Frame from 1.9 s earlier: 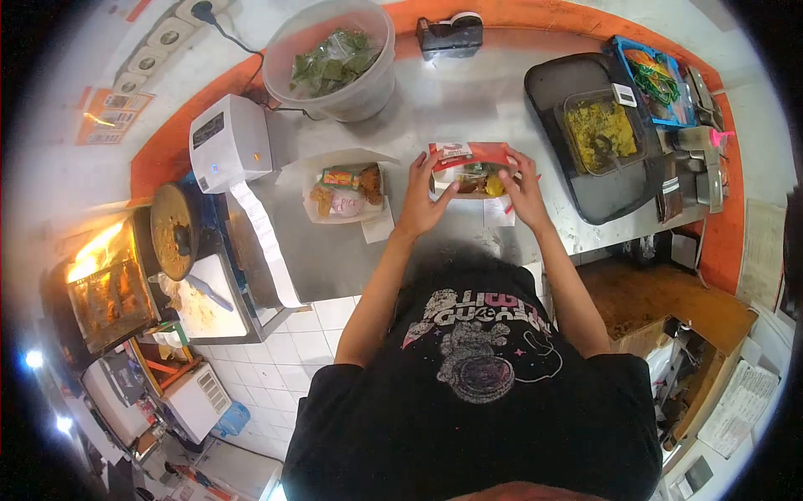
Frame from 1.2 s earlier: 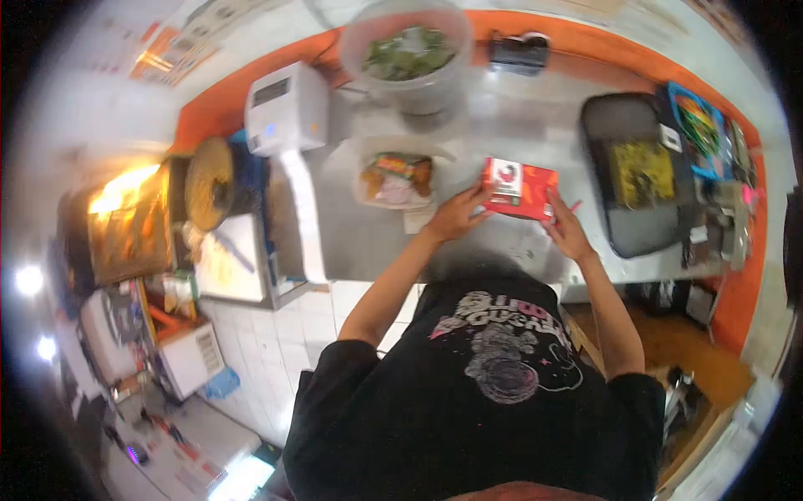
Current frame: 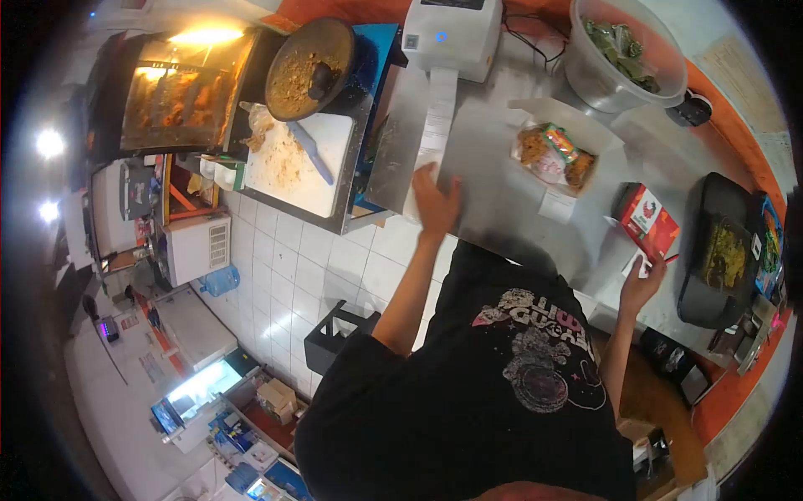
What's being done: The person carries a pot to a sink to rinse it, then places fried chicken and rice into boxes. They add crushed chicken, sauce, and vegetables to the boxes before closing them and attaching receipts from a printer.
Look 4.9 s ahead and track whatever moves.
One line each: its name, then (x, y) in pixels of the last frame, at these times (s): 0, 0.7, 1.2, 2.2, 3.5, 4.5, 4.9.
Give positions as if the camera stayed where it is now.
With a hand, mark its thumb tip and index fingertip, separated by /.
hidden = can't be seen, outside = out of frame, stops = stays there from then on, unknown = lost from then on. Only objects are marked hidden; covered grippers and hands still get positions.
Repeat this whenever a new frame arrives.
long printed receipt strip: (433, 140) (440, 144) (431, 146) (420, 164) (402, 149) stops
left hand: (467, 181)/(444, 163) (438, 149)/(420, 123) (425, 201)/(419, 181) (402, 206)/(398, 151) (391, 173)/(384, 123) (388, 176)/(383, 124) (388, 179)/(385, 126)
right hand: (639, 255)/(651, 247) (467, 202)/(465, 192) (448, 214)/(451, 206) (447, 127)/(450, 128) (412, 182)/(418, 142) (406, 180)/(413, 133) (409, 177)/(418, 134)

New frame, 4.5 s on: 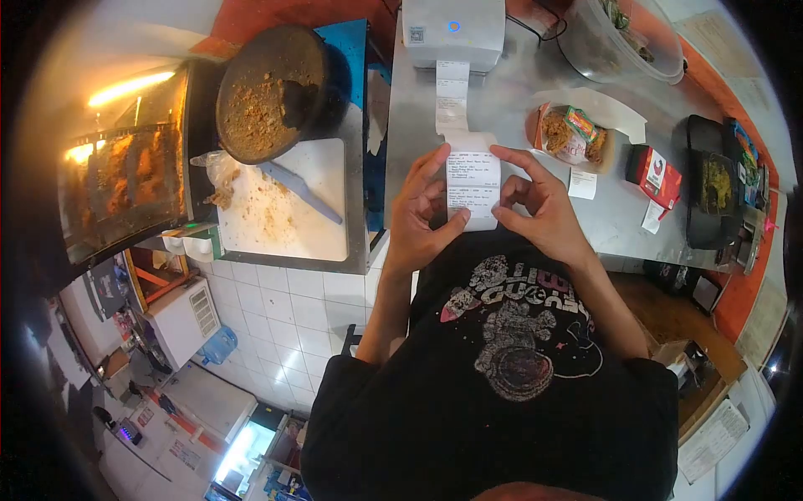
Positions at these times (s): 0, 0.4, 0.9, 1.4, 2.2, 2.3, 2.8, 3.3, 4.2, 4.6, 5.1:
left hand: (467, 211)/(448, 148) (469, 215)/(451, 150) (469, 217)/(452, 152) (474, 221)/(450, 152) (446, 97)/(440, 54) (449, 76)/(452, 33) (435, 72)/(453, 28) (426, 75)/(423, 44) (468, 72)/(469, 69) (475, 71)/(475, 68) (471, 65)/(467, 66)
right hand: (499, 214)/(492, 156) (501, 209)/(498, 156) (501, 214)/(497, 158) (502, 217)/(498, 160) (505, 210)/(499, 164) (509, 206)/(502, 167) (514, 194)/(510, 178) (508, 182)/(509, 173) (472, 86)/(468, 79) stops

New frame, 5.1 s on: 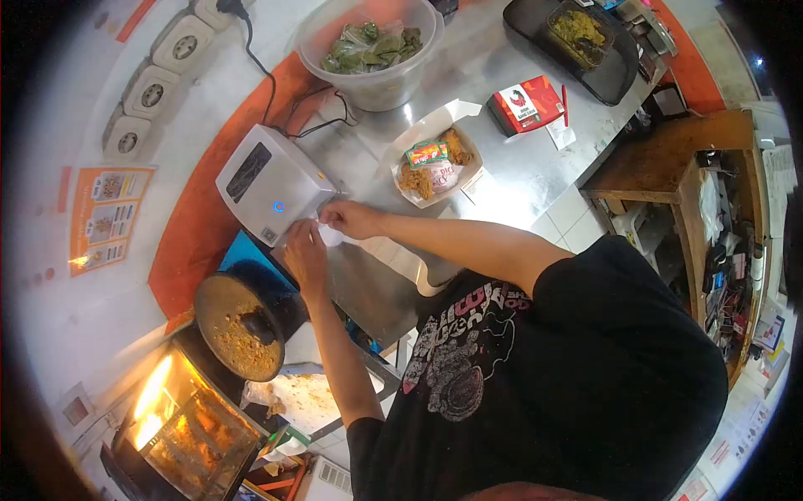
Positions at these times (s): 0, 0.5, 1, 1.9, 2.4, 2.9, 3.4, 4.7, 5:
small white receipt sticker: (330, 232) (358, 240) (555, 143) (538, 127) stops
left hand: (313, 223)/(312, 224) (349, 254)/(345, 249) (541, 158)/(542, 130) (535, 125)/(528, 107) (507, 149)/(493, 125) (445, 181)/(421, 154) (461, 200)/(429, 180) (461, 216)/(414, 182) (460, 222)/(414, 185)
right hand: (331, 226)/(323, 225) (363, 250)/(356, 246) (550, 142)/(544, 150) (536, 130)/(533, 136) (536, 145)/(542, 151) (474, 147)/(456, 116) (464, 188)/(456, 152) (475, 166)/(461, 134) (482, 185)/(460, 140)

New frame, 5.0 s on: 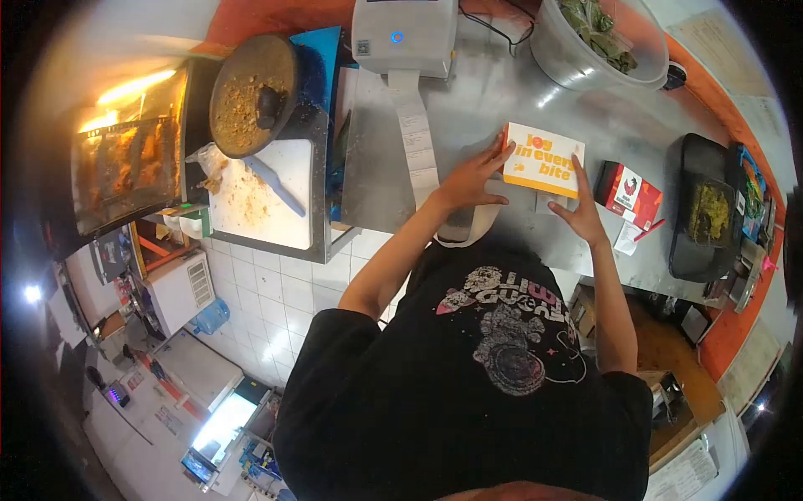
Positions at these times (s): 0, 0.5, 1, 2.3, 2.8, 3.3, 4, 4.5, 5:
white and yellow takeaway box: (543, 160) (541, 157) (540, 157) (542, 159) (543, 161) (563, 160) (552, 158) (548, 155) (538, 144)
long printed receipt strip: (423, 169) (423, 169) (423, 169) (423, 169) (423, 169) (423, 169) (420, 165) (418, 167) (414, 149)
left hand: (508, 203)/(512, 142) (511, 181)/(526, 152) (511, 177)/(525, 150) (513, 181)/(524, 155) (535, 185)/(552, 163) (553, 171)/(557, 149) (552, 171)/(556, 156) (547, 173)/(555, 157) (444, 165)/(450, 155)
right hand: (552, 201)/(575, 157) (562, 194)/(567, 163) (566, 190)/(568, 163) (568, 191)/(569, 164) (563, 194)/(562, 168) (468, 108)/(460, 81) (419, 98)/(425, 91) (411, 93)/(414, 81) (412, 89)/(420, 82)

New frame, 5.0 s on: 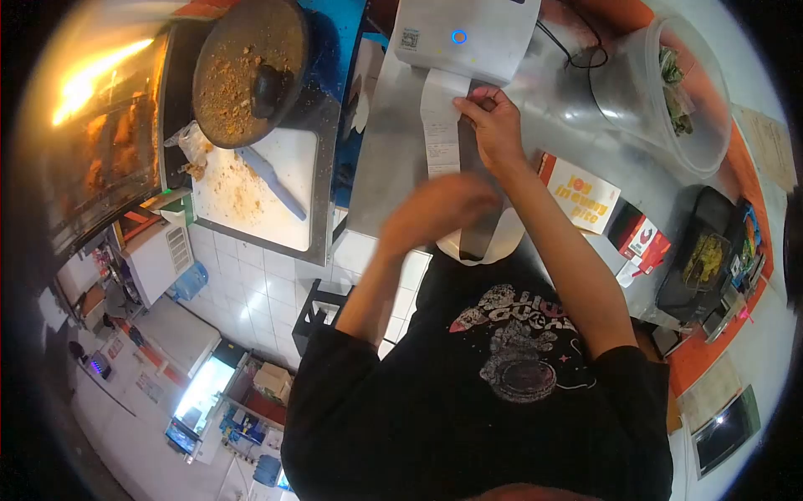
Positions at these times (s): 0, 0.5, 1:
long printed receipt strip: (443, 165) (457, 201) (462, 205)
left hand: (487, 211)/(494, 197) (465, 99)/(468, 89) (460, 90)/(460, 85)

